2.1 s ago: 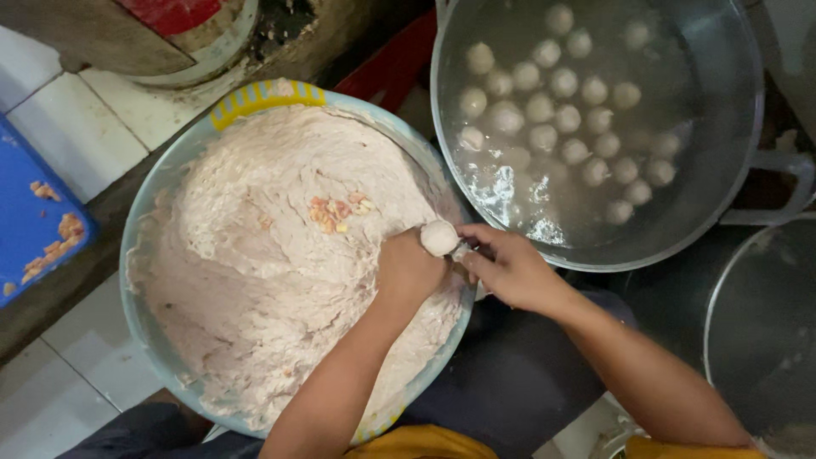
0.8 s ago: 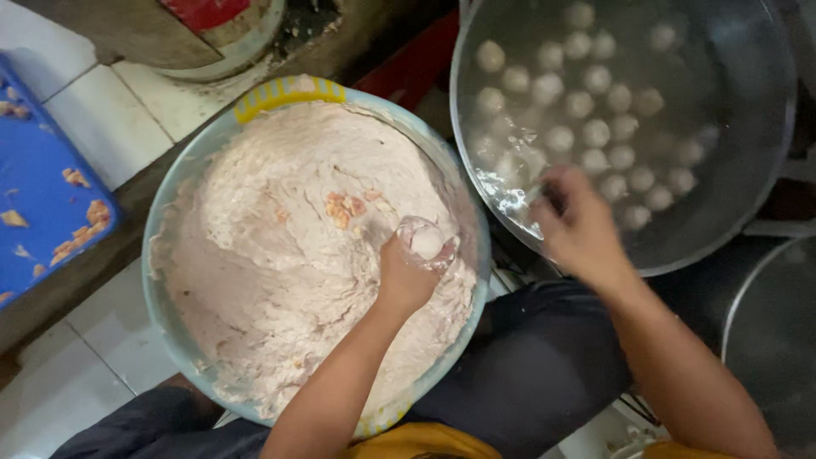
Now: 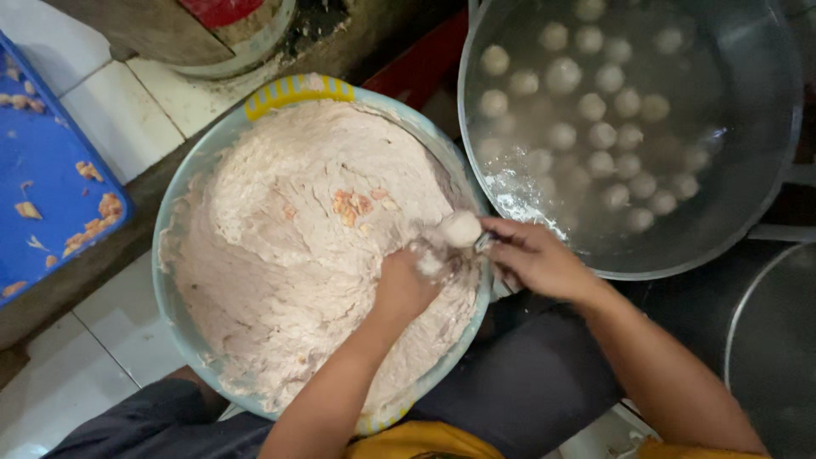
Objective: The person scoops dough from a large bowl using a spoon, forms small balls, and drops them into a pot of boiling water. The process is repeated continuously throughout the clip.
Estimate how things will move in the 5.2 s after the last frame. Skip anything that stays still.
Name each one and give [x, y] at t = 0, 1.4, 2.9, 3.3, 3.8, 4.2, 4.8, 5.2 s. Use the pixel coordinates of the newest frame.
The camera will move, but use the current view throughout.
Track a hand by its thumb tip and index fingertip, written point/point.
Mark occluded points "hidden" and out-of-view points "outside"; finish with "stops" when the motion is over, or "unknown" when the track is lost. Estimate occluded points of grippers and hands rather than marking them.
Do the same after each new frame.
small metal spoon: [479, 240] [462, 244] [448, 257] [494, 201] [572, 130] [553, 172] [493, 223] [456, 269]
pale dough ball: hidden hidden [427, 249] [476, 191] [566, 115] hidden hidden hidden
pale dough ball: hidden hidden hidden hidden hidden hidden [419, 245] [434, 260]
left hand: [451, 262]/[433, 252] [449, 253]/[436, 233] [442, 255]/[425, 241] [358, 218]/[311, 199] [389, 247]/[363, 244] [414, 248]/[402, 231] [445, 249]/[435, 242] [446, 265]/[437, 249]
right hand: [491, 248]/[472, 222] [476, 250]/[456, 229] [459, 271]/[443, 227] [500, 216]/[482, 193] [555, 138]/[568, 113] [543, 177]/[563, 169] [506, 245]/[500, 226] [473, 287]/[454, 242]

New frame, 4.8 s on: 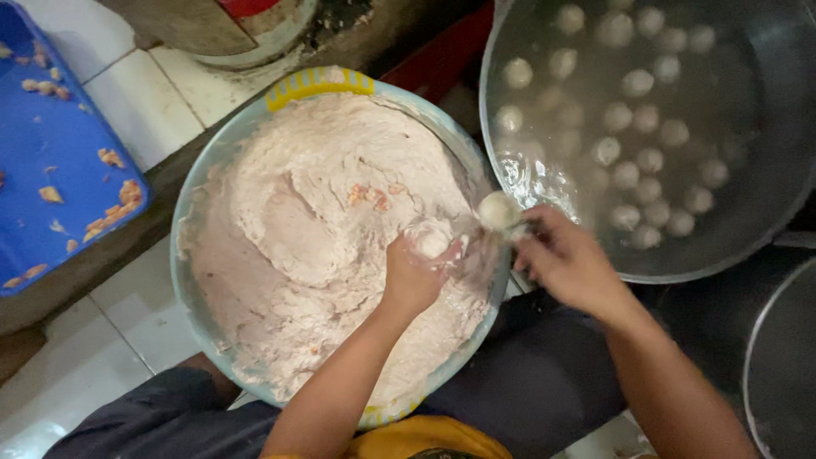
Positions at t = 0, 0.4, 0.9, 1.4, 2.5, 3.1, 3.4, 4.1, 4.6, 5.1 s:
small metal spoon: [509, 222] [469, 267] [538, 171] [508, 225] [479, 266] [554, 144] [486, 259] [592, 177] [554, 199] [529, 256]
pale dough ball: [432, 241] [448, 257] [528, 152] hidden hidden hidden hidden hidden hidden hidden
pale dough ball: hidden hidden hidden [442, 256] [459, 255] hidden hidden hidden hidden hidden
pale dough ball: hidden hidden hidden hidden hidden hidden [458, 256] [579, 164] hidden hidden
left hand: [459, 246]/[449, 239] [459, 262]/[451, 246] [450, 271]/[429, 256] [465, 256]/[453, 246] [468, 277]/[439, 247] [466, 259]/[452, 258] [475, 262]/[463, 247] [431, 239]/[414, 243] [457, 278]/[430, 275] [462, 272]/[450, 255]
right hand: [521, 244]/[515, 225] [486, 286]/[469, 240] [541, 180]/[536, 149] [525, 244]/[517, 222] [490, 274]/[472, 246] [550, 166]/[561, 141] [504, 277]/[494, 241] [586, 189]/[590, 163] [590, 252]/[577, 198] [478, 313]/[448, 232]

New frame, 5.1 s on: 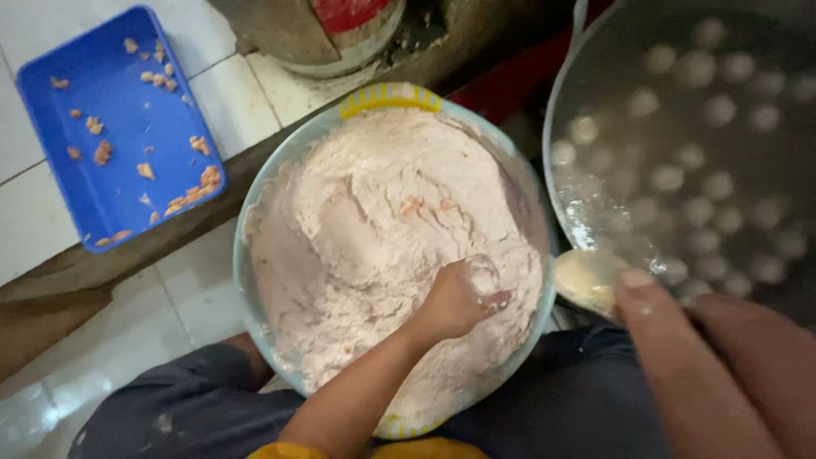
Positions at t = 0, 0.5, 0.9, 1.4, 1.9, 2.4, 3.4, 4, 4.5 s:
small metal spoon: [599, 286] [442, 315] [545, 300] [547, 297] [711, 235] [579, 275] [657, 242] [711, 241] [550, 304]
pale dough ball: [481, 278] [489, 287] [496, 295] [531, 281] hidden hidden hidden hidden hidden
pale dough ball: hidden hidden hidden hidden hidden [477, 283] [650, 222] hidden hidden
pale dough ball: hidden hidden hidden hidden hidden hidden [437, 298] [489, 287] [516, 296]
left hand: [507, 297]/[495, 278] [498, 308]/[492, 296] [523, 307]/[506, 284] [502, 307]/[482, 281] [449, 238]/[437, 232] [505, 291]/[491, 285] [453, 306]/[444, 294] [510, 300]/[501, 282] [532, 305]/[519, 288]
right hand: [537, 335]/[518, 251] [508, 397]/[501, 340] [552, 324]/[550, 276] [564, 300]/[544, 282] [687, 238]/[715, 220] [587, 300]/[589, 283] [660, 253]/[649, 237] [706, 269]/[730, 247] [565, 340]/[563, 289]

